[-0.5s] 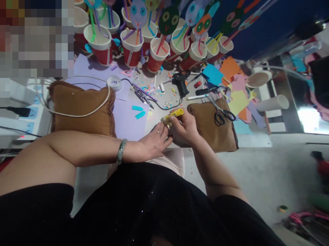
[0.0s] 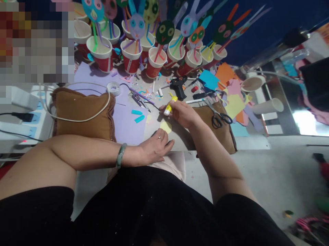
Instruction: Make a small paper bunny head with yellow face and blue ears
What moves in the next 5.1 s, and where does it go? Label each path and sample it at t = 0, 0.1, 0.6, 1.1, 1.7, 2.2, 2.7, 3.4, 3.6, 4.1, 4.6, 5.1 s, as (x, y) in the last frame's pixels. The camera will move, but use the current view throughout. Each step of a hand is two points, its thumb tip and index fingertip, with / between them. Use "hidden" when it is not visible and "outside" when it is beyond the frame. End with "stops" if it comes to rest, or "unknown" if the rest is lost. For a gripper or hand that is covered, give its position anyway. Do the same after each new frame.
yellow glue stick: (170, 107) (171, 100) (171, 100) (182, 105) (170, 114) (169, 115) (169, 115) (175, 113) (170, 114) (176, 110) stops
yellow paper circle: (166, 127) (166, 127) (166, 127) (164, 120) stops
left hand: (164, 158)/(173, 138) (164, 158)/(173, 138) (165, 159)/(172, 136) (166, 156)/(171, 132) stops
right hand: (166, 100)/(166, 106) (166, 93)/(165, 99) (167, 96)/(166, 101) (178, 104)/(177, 108) (165, 116)/(165, 114) (165, 117)/(164, 115) (165, 117)/(165, 115) (170, 114)/(171, 113) (165, 117)/(165, 115) (170, 112)/(170, 111) stops

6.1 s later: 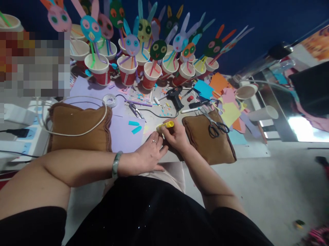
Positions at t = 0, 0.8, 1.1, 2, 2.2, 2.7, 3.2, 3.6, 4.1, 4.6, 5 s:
yellow glue stick: (168, 125) (169, 125) (167, 123) (177, 123) (175, 123) (178, 122) (177, 121) (174, 122) (176, 124) (180, 119) (180, 125)
right hand: (162, 127)/(163, 124) (163, 126)/(164, 123) (164, 125)/(163, 121) (171, 123)/(172, 122) (169, 125)/(171, 123) (172, 123)/(173, 121) (171, 123)/(172, 121) (169, 124)/(170, 122) (168, 125)/(171, 123) (175, 118)/(182, 116) (173, 125)/(175, 122)

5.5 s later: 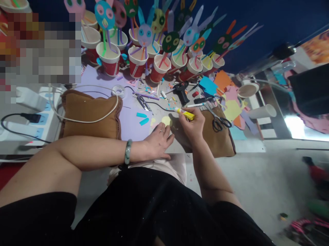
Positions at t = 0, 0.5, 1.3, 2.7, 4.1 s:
yellow glue stick: (186, 114) (185, 106) (163, 97) stops
right hand: (179, 113)/(182, 111) (182, 108)/(182, 105) (160, 100)/(163, 97) (166, 116)/(166, 117) (169, 117)/(172, 113)

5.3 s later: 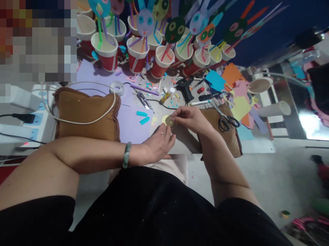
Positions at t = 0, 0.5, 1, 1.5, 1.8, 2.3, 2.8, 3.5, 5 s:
right hand: (169, 119)/(172, 118) (172, 118)/(176, 118) (171, 114)/(171, 114) (167, 116)/(168, 118) (168, 116)/(169, 117) (169, 113)/(167, 115) (168, 115)/(169, 116) (165, 117)/(166, 119) (172, 121)/(165, 119)

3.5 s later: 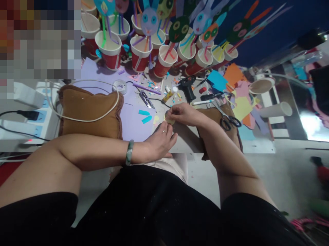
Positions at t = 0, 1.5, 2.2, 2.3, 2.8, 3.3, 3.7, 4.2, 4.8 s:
right hand: (167, 116)/(168, 119) (174, 120)/(167, 118) (156, 122)/(157, 123) (157, 122)/(157, 122) (159, 122)/(157, 123) (177, 117)/(181, 114) (174, 118)/(177, 112) (171, 119)/(174, 112) (176, 115)/(178, 112)

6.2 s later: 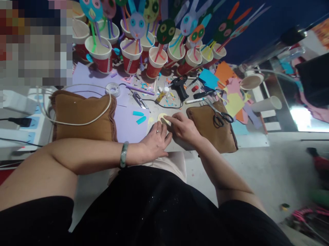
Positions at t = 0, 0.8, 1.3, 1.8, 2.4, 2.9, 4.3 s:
blue paper ear strip: (138, 113) (138, 113) (138, 113) (138, 113) (138, 113) (136, 113) (170, 105)
left hand: (168, 153)/(170, 131) (167, 153)/(170, 131) (168, 153)/(170, 131) (168, 153)/(171, 131) (168, 152)/(170, 131) (172, 155)/(168, 144) (165, 103)/(168, 104)
right hand: (172, 123)/(163, 116) (170, 123)/(164, 115) (167, 123)/(162, 115) (167, 118)/(166, 113) (164, 115)/(162, 114) (139, 114)/(138, 110) (172, 108)/(170, 104)

